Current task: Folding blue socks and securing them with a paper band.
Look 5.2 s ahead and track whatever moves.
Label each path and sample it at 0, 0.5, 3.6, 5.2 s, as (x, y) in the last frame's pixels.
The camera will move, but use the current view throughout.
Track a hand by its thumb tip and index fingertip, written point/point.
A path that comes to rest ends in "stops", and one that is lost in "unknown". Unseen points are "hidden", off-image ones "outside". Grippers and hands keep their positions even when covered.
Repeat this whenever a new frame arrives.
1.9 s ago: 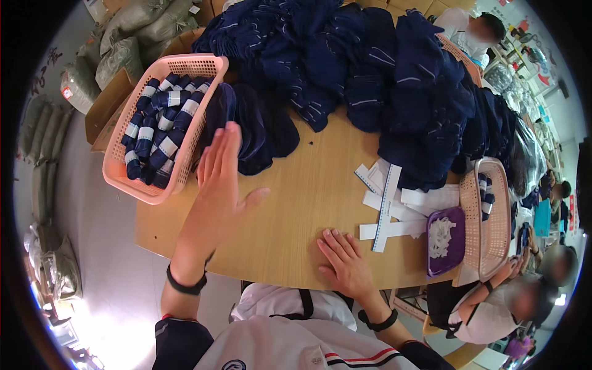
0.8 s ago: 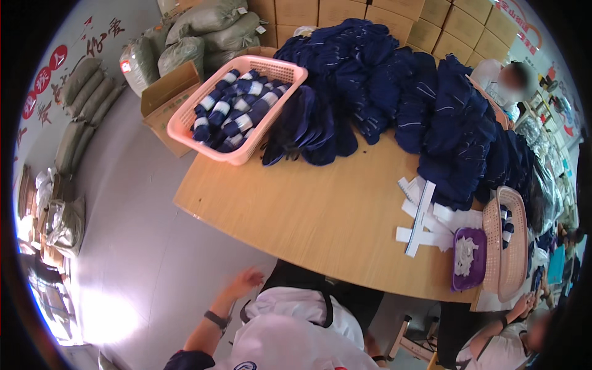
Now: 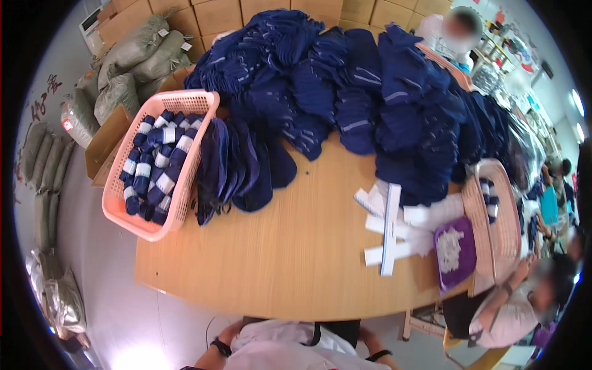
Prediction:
left hand: (250, 328)/(250, 320) (241, 313)/(242, 312) (255, 265)/(249, 258) (236, 275)/(232, 277)
right hand: (353, 334)/(355, 331) (458, 113)/(444, 69) (390, 82)/(377, 61) (281, 17)/(285, 8)

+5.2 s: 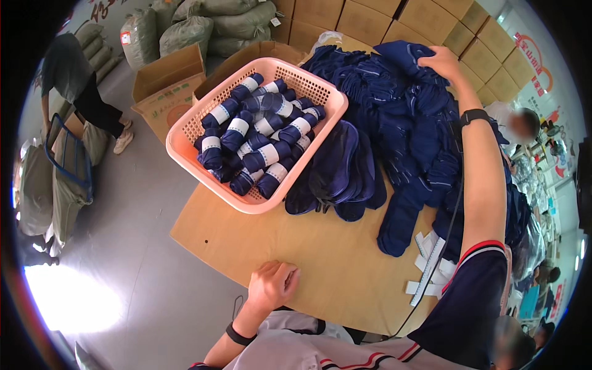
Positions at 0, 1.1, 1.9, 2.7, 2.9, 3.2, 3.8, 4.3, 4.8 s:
stack of navy socks: (407, 59) (436, 218) (405, 193) (420, 229) stops
navy sock: hidden hidden (428, 195) (404, 297) (396, 291) stops
navy sock: hidden hidden hidden hidden hidden hidden (403, 189) (440, 220) (411, 288)
left hand: (295, 271)/(291, 273) (429, 224)/(438, 213) (392, 255)/(402, 225) (368, 323)/(368, 306) (351, 320)/(355, 301) (353, 334)/(375, 317) (369, 305)/(383, 286) (399, 229)/(401, 221) (366, 336)/(378, 310)
right hand: (420, 64)/(422, 55) (458, 249)/(454, 244) (442, 167)/(450, 164) (425, 254)/(422, 252) (409, 249)/(408, 249) (416, 239)/(418, 239) (438, 175)/(445, 173) (481, 218)/(486, 217) (433, 252)/(429, 238)

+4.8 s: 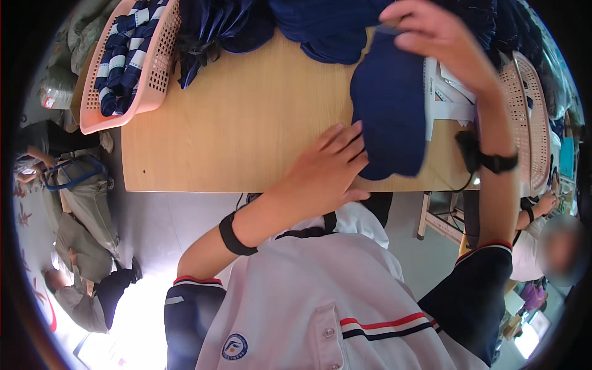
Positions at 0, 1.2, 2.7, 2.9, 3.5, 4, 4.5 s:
navy sock: (359, 102) hidden (364, 142) (363, 165) (373, 139) (436, 88) hidden
navy sock: (395, 106) (371, 118) (364, 140) (363, 163) (373, 138) (435, 88) hidden
left hand: (361, 197)/(365, 154) (337, 179)/(350, 168) (345, 185)/(337, 155) (337, 204)/(338, 177) (363, 206)/(388, 163) (334, 191)/(348, 144) (313, 164)/(305, 123)
right hand: (401, 40)/(386, 24) (380, 61)/(382, 54) (366, 187)/(368, 184) (369, 201)/(369, 189) (388, 125)/(387, 108) (456, 72)/(454, 49) outside

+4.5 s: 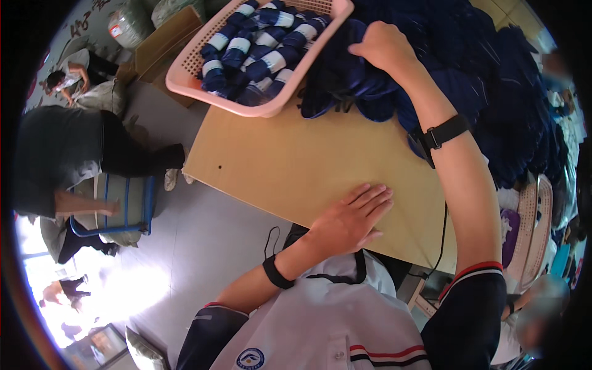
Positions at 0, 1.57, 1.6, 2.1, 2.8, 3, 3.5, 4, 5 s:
navy sock: hidden (480, 194) (480, 194) (480, 194) (480, 194) (480, 194) (475, 196) (475, 192) (425, 205)
navy sock: hidden (480, 194) (480, 194) (480, 194) (480, 194) (480, 194) (475, 196) (475, 192) (425, 205)
navy eye mask with black straps: (347, 57) (426, 222) (425, 221) (428, 228) (424, 210) (424, 212) (420, 239) stops
left hand: (379, 234)/(388, 200) (407, 213)/(430, 192) (408, 214)/(430, 192) (406, 235)/(435, 192) (393, 247)/(424, 224) (385, 250)/(416, 230) (387, 252)/(417, 234) (393, 247)/(423, 228) (394, 248)/(425, 234)
right hand: (352, 47)/(367, 44) (371, 322)/(365, 294) (366, 318)/(364, 284) (398, 301)/(397, 285) (419, 205)/(426, 208) (433, 199)/(434, 203) (484, 188)/(489, 181) (483, 187)/(490, 176) (435, 189)/(431, 166)

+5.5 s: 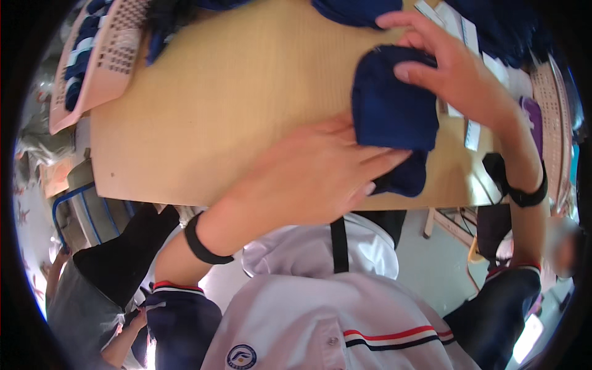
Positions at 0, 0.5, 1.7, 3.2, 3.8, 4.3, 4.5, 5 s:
navy sock: (394, 100) (386, 115) (376, 64) hidden hidden hidden hidden hidden
navy eye mask with black straps: (403, 174) (403, 174) (386, 151) (386, 139) (357, 128) (366, 175) (414, 160) (387, 116)
left hand: (369, 187)/(415, 152) (374, 182)/(397, 148) (364, 171)/(412, 106) (341, 195)/(410, 167) (329, 219)/(375, 193) (357, 157)/(365, 138) (382, 163)/(385, 150) (371, 190)/(386, 168)
right hand: (404, 84)/(393, 49) (385, 103)/(357, 82) (387, 53)/(375, 38) (476, 109)/(468, 91) (402, 141)/(394, 127) (416, 145)/(398, 119) (524, 138)/(523, 128) (491, 128)/(489, 113)

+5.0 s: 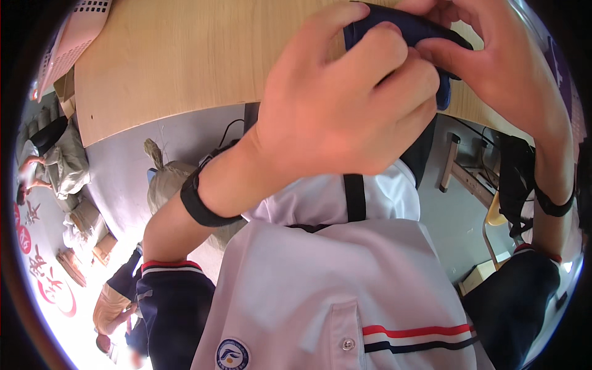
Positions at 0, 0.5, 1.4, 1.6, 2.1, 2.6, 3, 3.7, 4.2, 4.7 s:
navy eye mask with black straps: (412, 37) (439, 66) (443, 80) (439, 76) (441, 83) (484, 134) (479, 238) (451, 58) (459, 52) (522, 81)
white paper band with blue edge: (514, 24) (514, 24) (514, 24) (514, 24) (471, 66) (491, 65) (494, 124) (434, 67) (435, 62) (468, 12)
left hand: (406, 103)/(428, 69) (355, 137)/(334, 55) (457, 104)/(401, 31) (454, 98)/(401, 32) (464, 109)/(430, 51) (481, 177)/(474, 100) (438, 252)/(475, 202) (420, 52)/(434, 30) (450, 61)/(442, 28) (493, 49)/(484, 44)
right hand: (517, 74)/(516, 58) (518, 73)/(519, 60) (450, 73)/(452, 22) (481, 66)/(485, 29) (468, 150)/(476, 135) (496, 238)/(502, 215) (473, 166)/(465, 148) (486, 64)/(494, 2) (447, 62)/(453, 32) (507, 86)/(490, 34)

